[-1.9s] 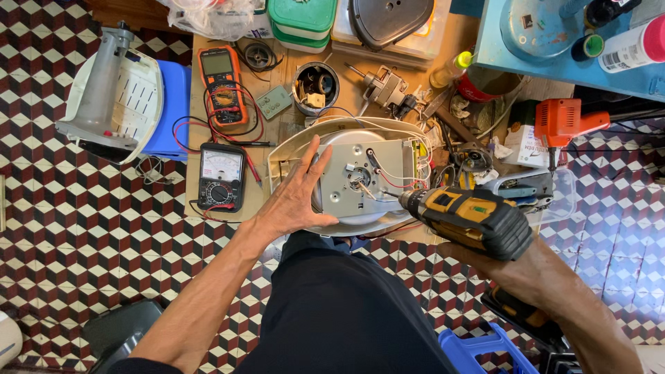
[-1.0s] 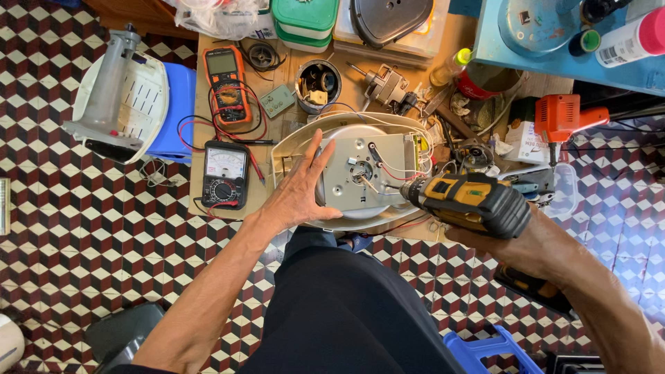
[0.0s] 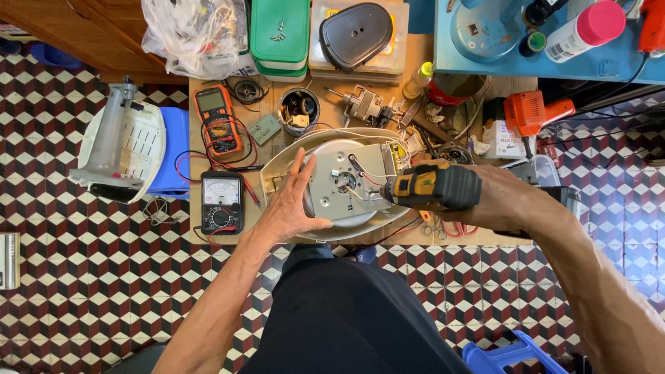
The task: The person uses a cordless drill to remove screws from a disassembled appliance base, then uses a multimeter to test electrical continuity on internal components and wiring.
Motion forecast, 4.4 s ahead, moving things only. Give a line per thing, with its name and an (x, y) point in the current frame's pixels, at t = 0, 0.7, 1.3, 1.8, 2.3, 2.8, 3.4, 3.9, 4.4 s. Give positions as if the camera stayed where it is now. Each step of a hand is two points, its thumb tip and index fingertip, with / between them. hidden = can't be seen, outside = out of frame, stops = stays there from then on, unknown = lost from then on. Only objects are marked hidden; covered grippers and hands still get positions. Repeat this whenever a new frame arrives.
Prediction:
yellow and black cordless drill: (436, 188) (446, 187) (562, 226) (517, 173) (515, 159) (506, 165) stops
cream appliance base with metal plate and wiring: (341, 183) (337, 182) (329, 177) (328, 184) stops
left hand: (327, 231)/(312, 156) (326, 228)/(312, 152) (332, 217)/(306, 154) (331, 226)/(304, 166) (345, 202)/(329, 182) (401, 218)/(388, 199) (370, 209)/(369, 209) (375, 190)/(374, 191) (379, 186)/(380, 195)
right hand: (428, 216)/(421, 183) (456, 198)/(440, 156) (536, 223)/(537, 216) (498, 177)/(497, 172) (509, 179)/(520, 177) (382, 180)/(380, 174) (390, 179)/(383, 182) (394, 172)/(386, 169) (390, 173)/(381, 166)

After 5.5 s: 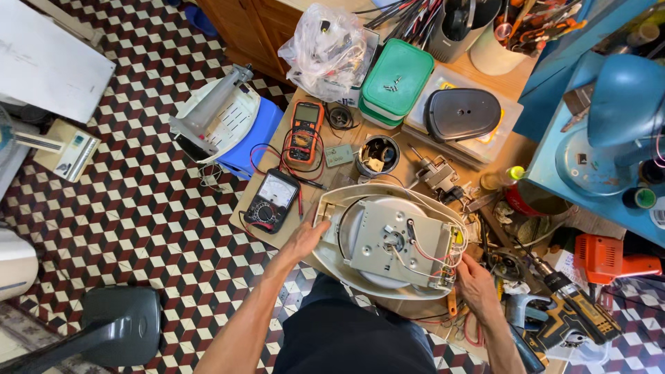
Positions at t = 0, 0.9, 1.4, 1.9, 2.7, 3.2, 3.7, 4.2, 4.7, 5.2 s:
cream appliance base with metal plate and wiring: (390, 241) (409, 254) (415, 229) (417, 223) (414, 212) stops
left hand: (326, 224)/(321, 202) (337, 246)/(348, 234) (361, 276)/(365, 276) (379, 302)/(365, 302) (431, 167)/(436, 142) (443, 165)/(465, 148) (452, 161)/(451, 151) (451, 161)/(461, 148) (453, 158)/(459, 151) (452, 162)/(457, 158)
right hand: (457, 259)/(449, 256) (495, 277)/(501, 276) (494, 193)/(496, 189) (469, 157)/(462, 154) (456, 187)/(479, 175) (452, 192)/(466, 183) (448, 194)/(464, 188) (449, 201)/(458, 179) (446, 199)/(458, 179) (449, 197)/(463, 177)

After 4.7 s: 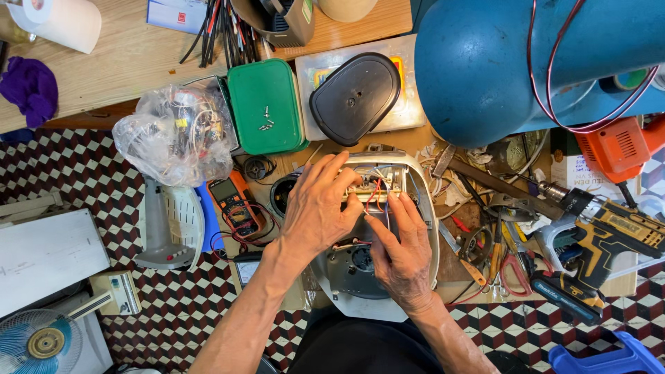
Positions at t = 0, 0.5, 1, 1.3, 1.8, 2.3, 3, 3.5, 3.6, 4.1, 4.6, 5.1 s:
left hand: (351, 196)/(353, 178) (356, 193)/(359, 179) (355, 190)/(358, 182) (357, 193)/(356, 176) (357, 199)/(354, 177) (356, 199)/(354, 177) (354, 198)/(352, 183) (284, 289)/(283, 280) (243, 282)/(254, 284) (233, 229)/(233, 230) (241, 216)/(246, 220) (241, 217)/(234, 217)
right hand: (378, 234)/(371, 215) (377, 233)/(372, 214) (377, 234)/(374, 216) (376, 232)/(374, 217) (384, 225)/(387, 208) (393, 212)/(395, 205) (394, 213)/(399, 205) (360, 253)/(370, 227) (348, 270)/(351, 242) (332, 305)/(331, 285) (332, 309)/(329, 285) (340, 303)/(340, 271)

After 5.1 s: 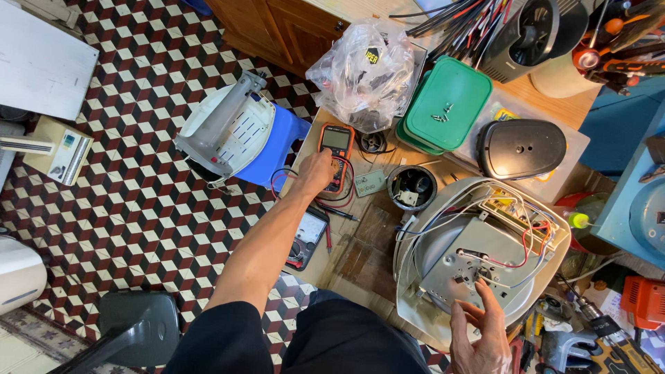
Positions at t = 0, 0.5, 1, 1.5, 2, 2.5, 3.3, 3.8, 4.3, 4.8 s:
red multimeter test probe: (328, 237) (328, 237) (328, 237) (328, 237) (328, 237) (328, 237) (328, 237) (344, 222) (219, 285) outside
black multimeter test probe: (341, 213) (341, 213) (341, 213) (341, 213) (341, 213) (341, 213) (345, 217) (336, 203) (191, 180) (436, 323)
left hand: (333, 167)/(327, 161) (334, 165)/(327, 172) (332, 169)/(341, 178) (325, 169)/(335, 173) (294, 187)/(291, 183) (308, 210)/(303, 207) (335, 206)/(339, 204) (327, 205)/(332, 195) (259, 207)/(276, 163) (439, 306)/(458, 291)
right hand: (455, 307)/(481, 283) (447, 309)/(463, 282) (467, 303)/(486, 282) (472, 304)/(493, 282) (469, 311)/(489, 291) (452, 320)/(469, 301) (457, 340)/(475, 322) (444, 333)/(460, 312) (476, 331)/(478, 296) outside

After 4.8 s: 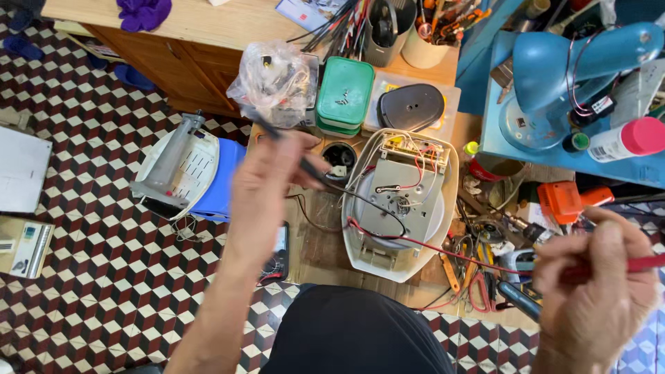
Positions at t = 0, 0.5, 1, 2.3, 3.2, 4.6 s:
red multimeter test probe: (618, 267) (585, 271) (484, 172) (500, 187) (507, 167) hidden
black multimeter test probe: (286, 145) (413, 129) (469, 222) (458, 151) (491, 227) (428, 218)
left hand: (291, 142)/(314, 144) (422, 143)/(434, 126) (463, 193)/(470, 207) (413, 149)/(430, 139) (446, 176)/(476, 159) (398, 231)/(390, 262)
right hand: (616, 225)/(589, 220) (604, 252)/(528, 220) (493, 169)/(476, 178) (538, 165)/(510, 177) (490, 153)/(441, 175) (409, 244)/(411, 218)

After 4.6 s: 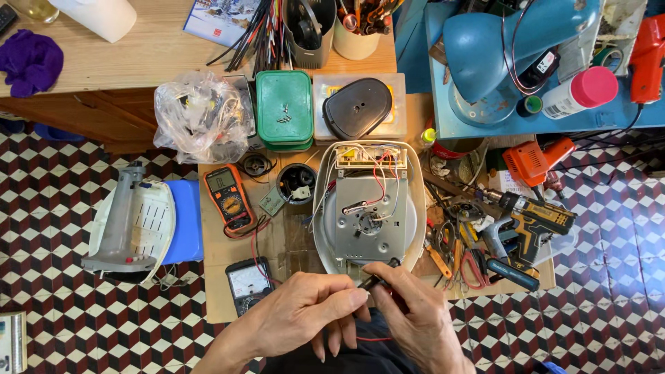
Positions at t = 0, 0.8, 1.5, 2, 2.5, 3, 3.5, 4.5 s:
red multimeter test probe: hidden (465, 250) (429, 191) (392, 198) (404, 194) (386, 194) (381, 199) (403, 184)
black multimeter test probe: (378, 276) (301, 194) (332, 202) (349, 161) (343, 165) (343, 168) (337, 170) (376, 164)
left hand: (355, 293)/(358, 321) (282, 186)/(294, 177) (339, 202)/(349, 198) (355, 160)/(365, 157) (346, 164)/(352, 162) (341, 165)/(349, 163) (340, 167)/(348, 165) (385, 173)/(388, 154)
right hand: (375, 288)/(370, 260) (479, 219)/(477, 202) (424, 191)/(427, 179) (379, 195)/(383, 185) (391, 188)/(395, 175) (376, 191)/(380, 174) (374, 200)/(375, 181) (396, 178)/(401, 170)

